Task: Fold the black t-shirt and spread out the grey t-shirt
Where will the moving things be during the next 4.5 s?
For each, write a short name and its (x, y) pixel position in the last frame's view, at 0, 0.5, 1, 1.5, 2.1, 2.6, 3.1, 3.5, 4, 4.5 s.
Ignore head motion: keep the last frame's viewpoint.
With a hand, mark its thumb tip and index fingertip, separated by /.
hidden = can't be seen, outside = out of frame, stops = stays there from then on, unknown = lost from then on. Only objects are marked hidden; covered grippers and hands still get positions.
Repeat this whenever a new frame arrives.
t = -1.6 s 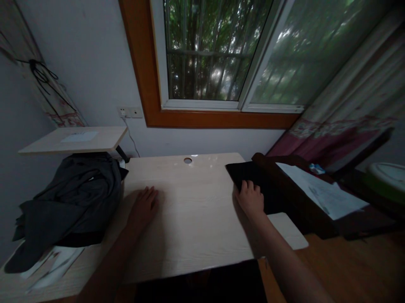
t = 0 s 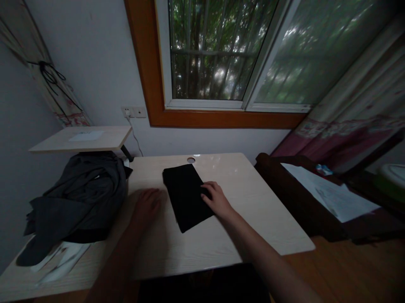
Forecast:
black t-shirt with pink lettering: (188, 196) (181, 195) (182, 193) (182, 195) (182, 194) (181, 195) (199, 191) (200, 193) (201, 193) (197, 194)
left hand: (157, 201)/(162, 192) (159, 202)/(164, 195) (159, 204)/(166, 195) (159, 209)/(168, 196) (166, 209)/(169, 199) (162, 206)/(166, 196) (164, 208)/(172, 199) (169, 209)/(174, 200) (171, 203)/(178, 198) (116, 194)/(117, 184)
right hand: (204, 194)/(201, 186) (188, 205)/(187, 194) (177, 225)/(176, 211) (195, 197)/(193, 197) (179, 224)/(176, 207) (188, 200)/(186, 198) unknown

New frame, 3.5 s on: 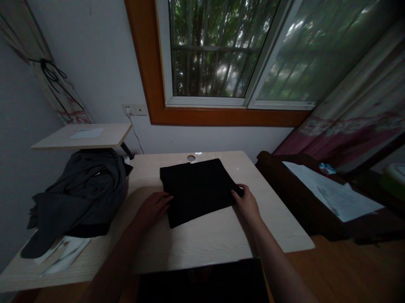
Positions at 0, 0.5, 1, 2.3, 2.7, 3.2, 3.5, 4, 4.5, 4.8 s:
black t-shirt with pink lettering: (199, 190) (199, 191) (194, 192) (197, 195) (198, 188) (199, 188) (200, 193) (202, 200) (204, 202) (208, 202)
left hand: (168, 206)/(173, 197) (170, 200)/(178, 195) (115, 191)/(117, 181) (117, 181)/(120, 181) (141, 179)/(142, 172) (166, 202)/(171, 195) (158, 214)/(164, 212) (161, 195)/(165, 192) (168, 178)/(169, 179) (171, 172)/(172, 175)
right hand: (233, 190)/(237, 185) (237, 190)/(238, 184) (266, 187)/(269, 184) (229, 170)/(225, 165) (213, 184)/(209, 176) (219, 195)/(217, 196) (227, 204)/(224, 205) (237, 207)/(236, 207) (246, 212)/(246, 211) (230, 202)/(230, 204)

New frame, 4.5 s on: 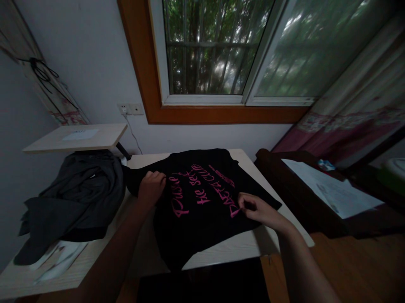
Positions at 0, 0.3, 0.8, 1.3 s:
black t-shirt with pink lettering: (201, 202) (206, 203) (207, 207) (207, 209)
left hand: (165, 179)/(166, 179) (167, 173)/(168, 177) (173, 191)/(176, 192) (171, 204)/(175, 203)
right hand: (244, 211)/(244, 211) (228, 202)/(228, 204) (193, 187)/(188, 175) (200, 185)/(193, 178)

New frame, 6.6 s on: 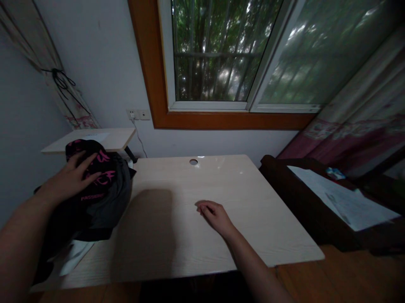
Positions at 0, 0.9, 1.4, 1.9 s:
black t-shirt with pink lettering: (82, 189) (85, 193) (90, 191) (86, 195)
left hand: (101, 168)/(96, 154) (105, 170)/(103, 160) (110, 169)/(111, 161) (109, 172)/(111, 162)

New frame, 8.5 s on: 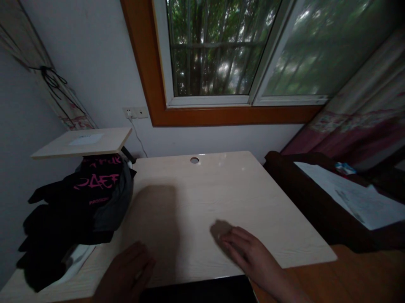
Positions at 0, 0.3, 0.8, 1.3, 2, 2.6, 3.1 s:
left hand: (150, 261)/(153, 267) (157, 204)/(156, 210) stops
right hand: (227, 246)/(218, 245) (210, 218)/(203, 213) (210, 214)/(202, 210) stops

